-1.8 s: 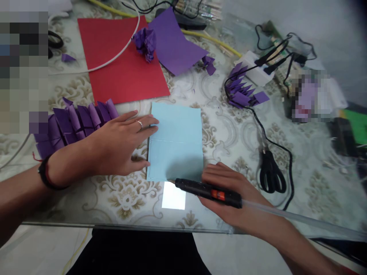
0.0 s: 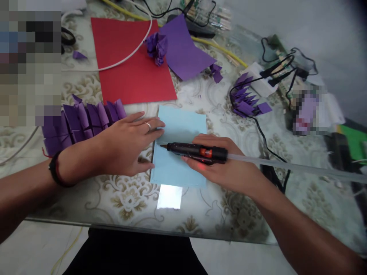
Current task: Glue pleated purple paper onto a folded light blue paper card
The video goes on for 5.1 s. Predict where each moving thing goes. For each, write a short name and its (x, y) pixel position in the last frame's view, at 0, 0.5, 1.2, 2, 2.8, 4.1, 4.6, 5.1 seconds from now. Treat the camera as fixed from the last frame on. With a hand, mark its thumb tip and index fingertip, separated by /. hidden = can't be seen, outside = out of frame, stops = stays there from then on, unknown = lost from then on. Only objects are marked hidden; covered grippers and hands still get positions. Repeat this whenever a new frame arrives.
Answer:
black and orange hot glue gun: (200, 152) (199, 154) (235, 187) (254, 202) (194, 195) (247, 168) (232, 164) (223, 160)
right hand: (183, 155)/(200, 163) (186, 156)/(201, 164) (221, 186)/(233, 196) (227, 197)/(235, 206) (186, 190)/(201, 199) (233, 168)/(245, 178) (213, 163)/(226, 171) (209, 161)/(220, 169)

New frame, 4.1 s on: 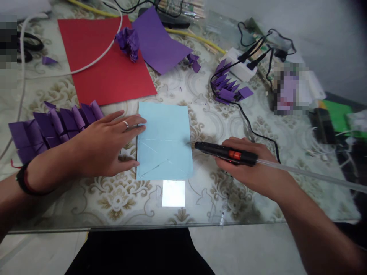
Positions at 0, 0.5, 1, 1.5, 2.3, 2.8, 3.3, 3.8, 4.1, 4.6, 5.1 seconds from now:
black and orange hot glue gun: (229, 154) (212, 152) (204, 149) (210, 166) (210, 185) (175, 159) (174, 161) (200, 163) (215, 164) (230, 164) (234, 166)
right hand: (216, 156)/(227, 164) (195, 153)/(208, 160) (191, 152)/(201, 159) (200, 168)/(211, 175) (199, 182)/(210, 190) (168, 163)/(183, 168) (171, 164)/(185, 168) (191, 166)/(205, 172) (206, 167)/(222, 173) (219, 168)/(234, 173) (221, 168)/(241, 175)

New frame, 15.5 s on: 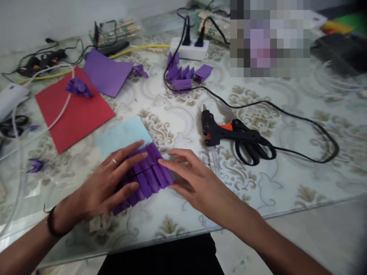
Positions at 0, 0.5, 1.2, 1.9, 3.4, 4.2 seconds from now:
folded light blue paper card: (127, 144) (103, 150) (83, 155) (57, 127) (107, 174) (116, 192)
pleated purple paper: (140, 177) (113, 179) hidden hidden outside (70, 160)
left hand: (134, 184)/(146, 157) (117, 202)/(116, 169) outside/(26, 155) unknown
right hand: (173, 180)/(157, 163) (149, 170)/(145, 158) (60, 85)/(104, 89) unknown

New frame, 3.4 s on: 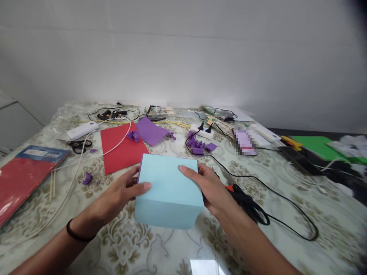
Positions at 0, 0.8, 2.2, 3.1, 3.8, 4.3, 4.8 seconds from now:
folded light blue paper card: (169, 195) (159, 213) (191, 213) (169, 203) stops
pleated purple paper: (140, 170) (141, 179) (148, 206) (145, 201) stops
left hand: (153, 182)/(154, 170) (151, 188)/(150, 187) (146, 198)/(144, 180) (159, 203)/(162, 181) (153, 198)/(161, 181) (154, 207)/(161, 187) (155, 209)/(160, 186)
right hand: (178, 166)/(179, 168) (162, 218)/(159, 184) unknown

